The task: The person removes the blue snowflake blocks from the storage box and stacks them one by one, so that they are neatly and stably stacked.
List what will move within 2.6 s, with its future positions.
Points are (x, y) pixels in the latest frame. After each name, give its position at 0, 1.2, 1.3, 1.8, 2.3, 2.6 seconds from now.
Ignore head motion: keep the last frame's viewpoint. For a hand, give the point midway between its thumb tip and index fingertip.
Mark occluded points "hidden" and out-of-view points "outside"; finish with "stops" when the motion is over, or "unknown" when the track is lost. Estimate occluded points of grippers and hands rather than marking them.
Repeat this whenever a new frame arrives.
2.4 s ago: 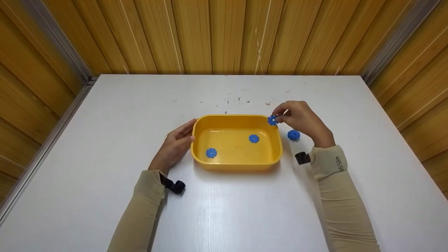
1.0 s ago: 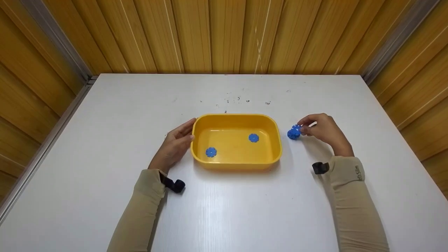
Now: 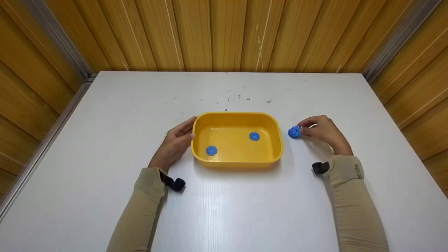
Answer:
right hand: (303, 131) (303, 129) (303, 129) (297, 119) (282, 115) (272, 118)

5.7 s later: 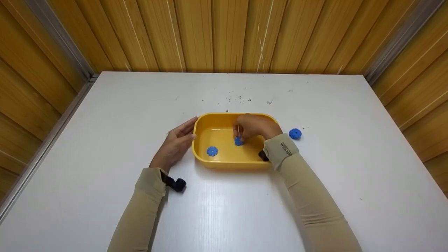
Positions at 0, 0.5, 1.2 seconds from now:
blue snowflake block: (239, 141) (242, 138) (251, 129)
right hand: (244, 142) (246, 138) (254, 130)

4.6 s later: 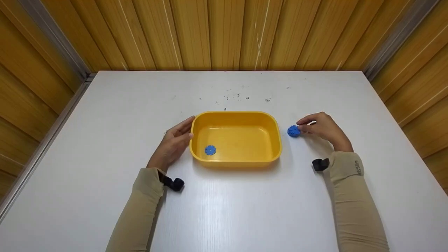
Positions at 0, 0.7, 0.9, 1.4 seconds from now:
right hand: (302, 129) (302, 125) (302, 123) (294, 115)

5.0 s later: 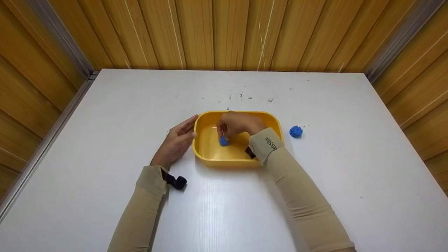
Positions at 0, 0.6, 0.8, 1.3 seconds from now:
blue snowflake block: (224, 141) (234, 132) (238, 130) (250, 127)
right hand: (228, 141) (238, 134) (242, 131) (253, 127)

